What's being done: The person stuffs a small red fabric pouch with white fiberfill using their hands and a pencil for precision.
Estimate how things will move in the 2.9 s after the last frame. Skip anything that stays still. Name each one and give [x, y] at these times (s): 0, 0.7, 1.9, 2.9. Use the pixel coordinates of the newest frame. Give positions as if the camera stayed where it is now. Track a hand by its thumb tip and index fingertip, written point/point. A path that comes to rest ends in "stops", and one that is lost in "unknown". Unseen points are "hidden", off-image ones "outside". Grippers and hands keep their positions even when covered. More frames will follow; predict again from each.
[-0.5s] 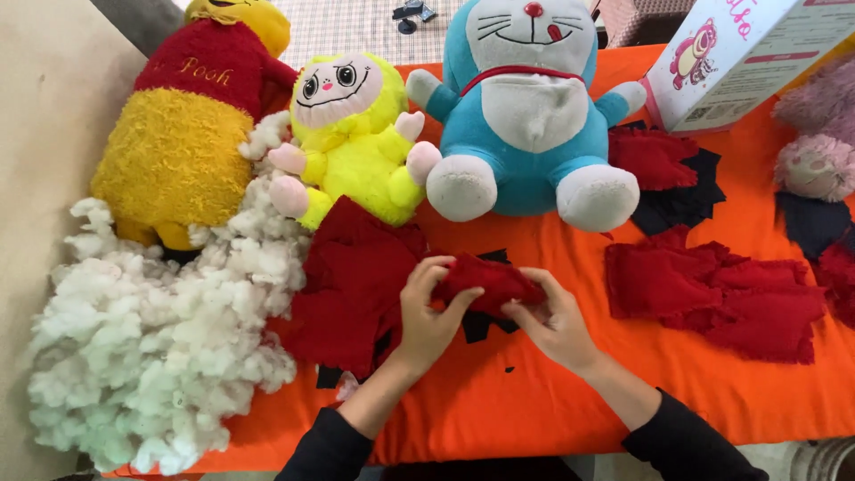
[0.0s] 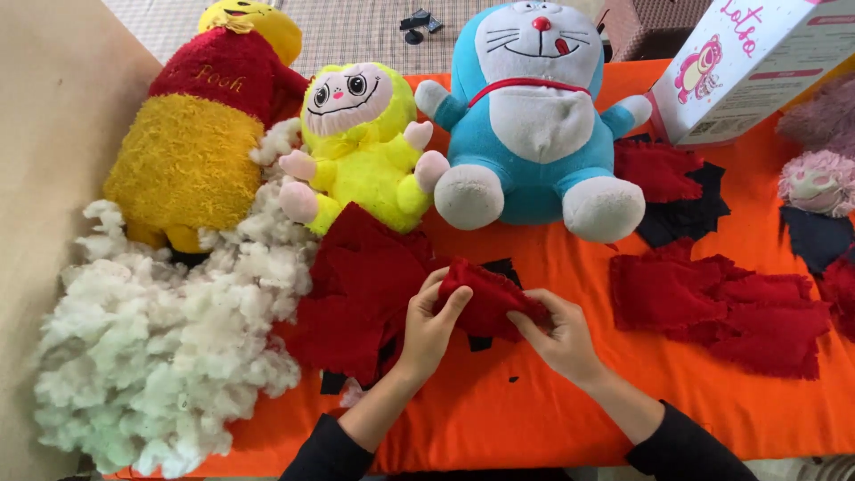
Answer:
small red fabric pouch: [492, 297] [500, 303] [495, 277] [497, 312]
left hand: [471, 288]/[478, 301] [480, 307]/[488, 298] [491, 293]/[482, 282] [498, 339]/[494, 316]
right hand: [512, 314]/[508, 302] [524, 311]/[523, 299] [533, 290]/[531, 269] [521, 323]/[518, 306]

